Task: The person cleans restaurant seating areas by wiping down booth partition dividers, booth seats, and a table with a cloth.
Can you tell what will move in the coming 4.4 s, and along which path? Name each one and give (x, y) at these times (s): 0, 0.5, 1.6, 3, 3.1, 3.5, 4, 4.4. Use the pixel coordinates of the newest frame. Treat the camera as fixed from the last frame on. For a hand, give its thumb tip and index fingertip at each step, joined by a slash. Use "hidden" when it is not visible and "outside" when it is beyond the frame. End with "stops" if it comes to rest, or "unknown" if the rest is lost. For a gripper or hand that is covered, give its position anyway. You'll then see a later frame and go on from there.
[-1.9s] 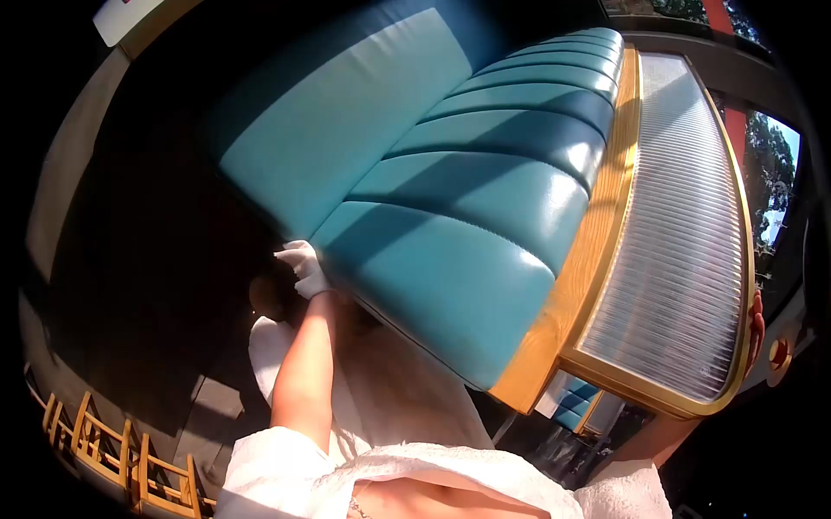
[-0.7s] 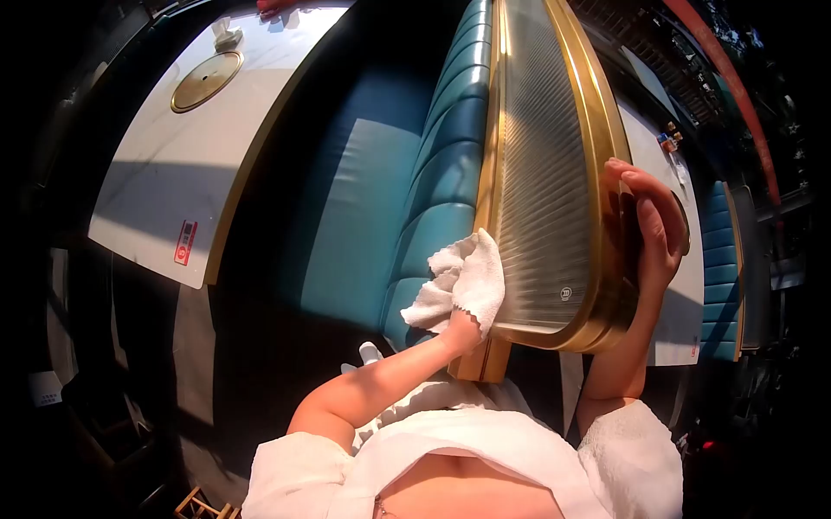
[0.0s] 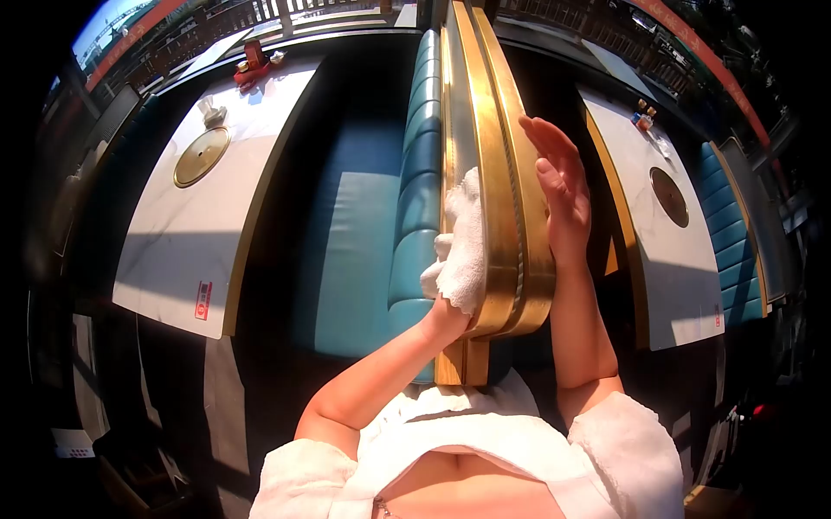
white cleaning cloth: (460, 247) (485, 154) (466, 303) (451, 271) (449, 302) (438, 370) (432, 249) (445, 150)
left hand: (473, 243)/(491, 218) (514, 190)/(520, 140) (485, 321)/(495, 300) (465, 285)/(467, 259) (460, 320)/(466, 294) (442, 384)/(452, 356) (444, 247)/(443, 220) (463, 142)/(456, 130)
right hand: (539, 167)/(538, 125) (539, 172)/(542, 133) (529, 176)/(531, 144) (528, 171)/(524, 144) (531, 173)/(525, 146) (529, 172)/(518, 153) stops

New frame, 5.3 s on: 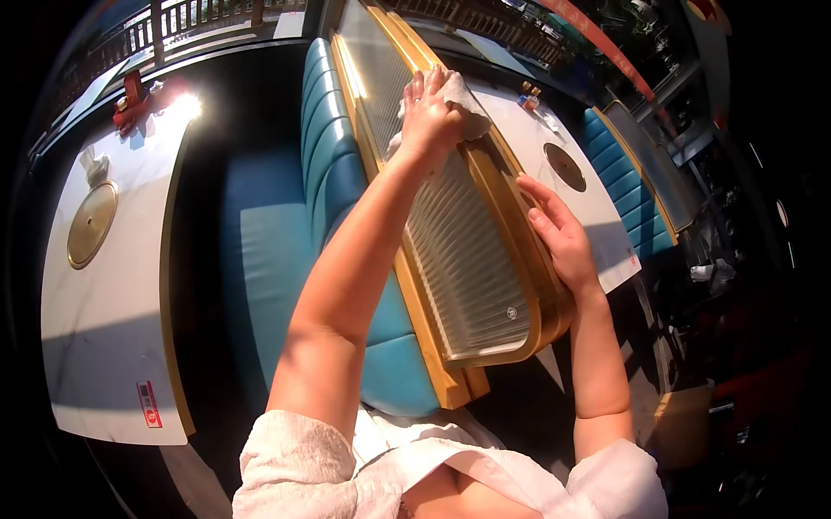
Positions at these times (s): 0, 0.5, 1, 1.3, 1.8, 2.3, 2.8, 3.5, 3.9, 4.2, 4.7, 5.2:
white cleaning cloth: (452, 109) (382, 213) (405, 345) (426, 419) (320, 465) (338, 439) (377, 314) (332, 157) (324, 106) (321, 112) (327, 105) (324, 62)
left hand: (458, 108)/(453, 78) (390, 207)/(382, 192) (417, 358)/(411, 333) (433, 439)/(441, 427) (328, 464)/(325, 451) (311, 432)/(299, 414) (247, 399)/(249, 396) (298, 191)/(306, 178) (329, 121)/(334, 101) (341, 110)/(341, 99) (345, 97)/(339, 86) (335, 55)/(331, 49)
right hand: (534, 211)/(521, 183) (534, 208)/(520, 182) (534, 204)/(514, 185) (535, 199)/(519, 183) (345, 471)/(339, 448) (389, 449)/(394, 437) (369, 324)/(391, 300) (328, 167)/(342, 142) (326, 123)/(334, 102) (334, 132)/(337, 116) (347, 157)/(350, 146) (351, 158)/(354, 151)

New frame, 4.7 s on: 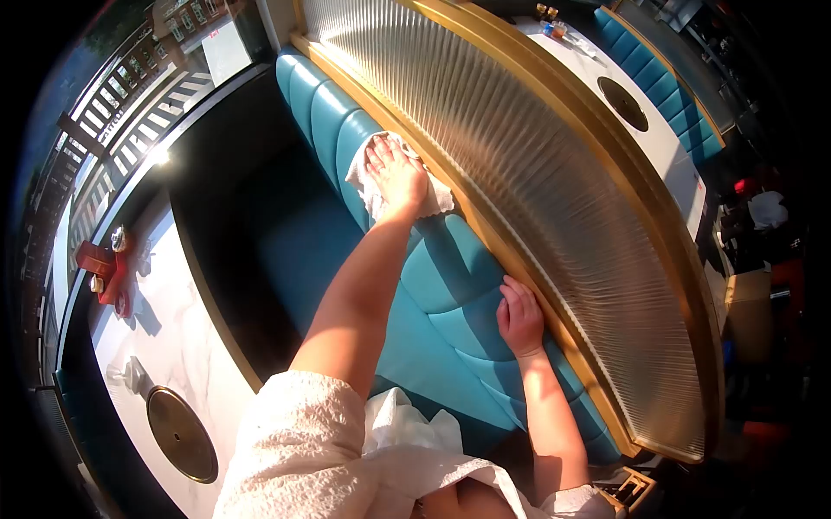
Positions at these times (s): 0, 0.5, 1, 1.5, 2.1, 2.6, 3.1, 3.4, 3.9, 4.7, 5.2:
white cleaning cloth: (390, 179) (319, 90) (294, 65) (305, 77) (265, 65) (288, 41) (346, 93) (281, 10) (302, 37) outside (502, 33)
left hand: (412, 157)/(389, 138) (332, 74)/(318, 66) (300, 48)/(289, 42) (301, 66)/(286, 69) (265, 54)/(270, 50) (306, 39)/(308, 31) (359, 101)/(368, 88) (282, 18)/(286, 10) (309, 30)/(304, 23) (430, 38)/outside (534, 134)/(533, 89)
right hand: (505, 300)/(505, 286) (504, 290)/(503, 279) (511, 273)/(512, 279) (509, 272)/(511, 274) (408, 182)/(413, 172) (402, 172)/(410, 160) (403, 174)/(409, 161) (402, 172)/(408, 160) (401, 172)/(410, 160) (406, 140)/(411, 121) (477, 110)/(526, 95)

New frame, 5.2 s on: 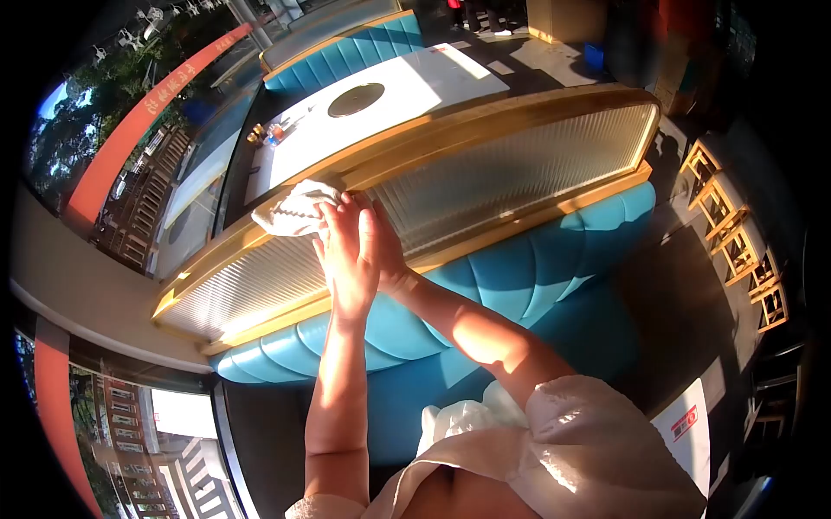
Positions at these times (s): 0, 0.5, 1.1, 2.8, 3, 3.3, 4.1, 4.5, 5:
white cleaning cloth: (296, 210) (420, 191) (621, 132) (467, 192) (395, 283) (359, 236) (232, 287) (211, 336) (257, 328)
left hand: (366, 218)/(336, 204) (438, 197)/(420, 182) (287, 186)/(278, 176) (292, 185)/(280, 174) (295, 198)/(277, 184) (307, 359)/(293, 350) (329, 402)/(325, 398) (306, 431)/(305, 429) (316, 436)/(317, 433)
right hand: (337, 242)/(337, 207) (394, 233)/(403, 195) (607, 128)/(622, 118) (439, 208)/(434, 198) (388, 280)/(380, 270) (358, 255)/(348, 243) (249, 303)/(245, 295) (216, 343)/(213, 336) (262, 331)/(255, 325)

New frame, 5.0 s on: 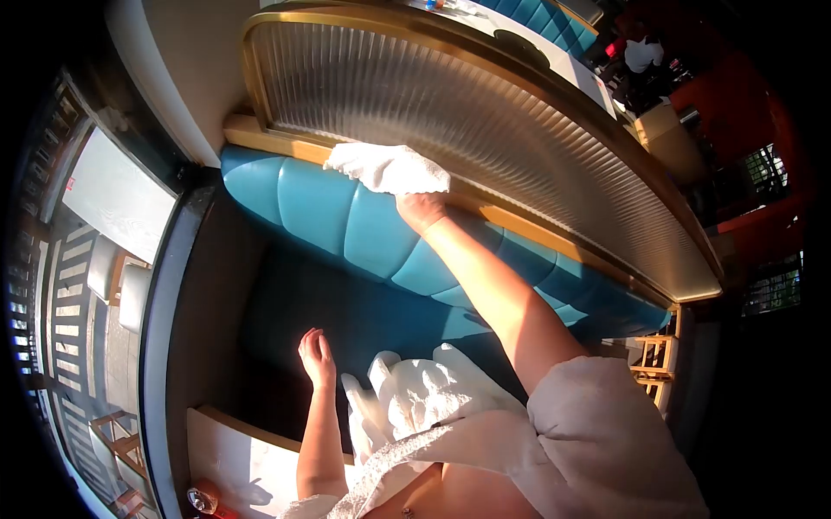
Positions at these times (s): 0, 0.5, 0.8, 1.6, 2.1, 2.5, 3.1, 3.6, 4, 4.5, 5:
white cleaning cloth: (391, 169) (600, 264) (644, 290) (638, 304) (394, 208) (229, 201) (282, 251) (295, 232) (303, 249) (351, 252) (361, 260)
left hand: (321, 337)/(321, 332) (422, 313)/(423, 308) (459, 342)/(457, 339) (493, 354)/(488, 351) (386, 330)/(387, 327) (245, 197)/(230, 187) (276, 239)/(281, 233) (309, 211)/(298, 213) (319, 233)/(303, 234) (369, 230)/(355, 229) (377, 248)/(360, 248)
right hand: (396, 178)/(391, 164) (598, 266)/(602, 255) (644, 289)/(649, 284) (623, 293)/(629, 286) (363, 209)/(365, 191) (240, 180)/(233, 167) (356, 188)/(340, 175) (347, 189)/(334, 177) (345, 185)/(333, 171) (339, 186)/(328, 173) (494, 235)/(476, 219)

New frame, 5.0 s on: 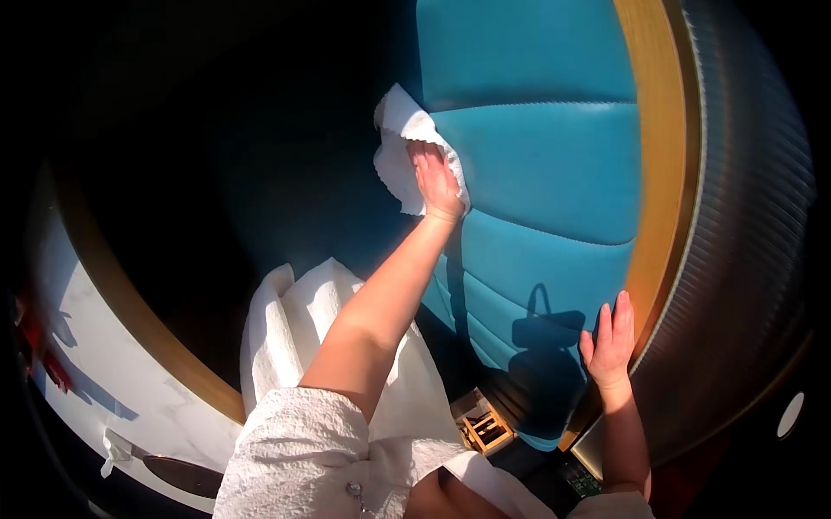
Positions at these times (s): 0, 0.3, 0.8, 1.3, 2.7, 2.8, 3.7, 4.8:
white cleaning cloth: (413, 149) (404, 197) (541, 225) (426, 215) (518, 383) (536, 381) (539, 418) (476, 373)
left hand: (448, 161)/(426, 136) (425, 200)/(417, 190) (562, 238)/(551, 200) (433, 211)/(437, 196) (550, 396)/(541, 379) (578, 404)/(573, 386) (548, 422)/(547, 417) (502, 382)/(498, 370)
right hand: (589, 320)/(605, 294) (595, 322)/(604, 304) (595, 322)/(605, 319) (612, 353)/(620, 345) (619, 361)/(639, 343) (589, 398)/(603, 391) (566, 424)/(568, 422) (554, 426)/(562, 420)

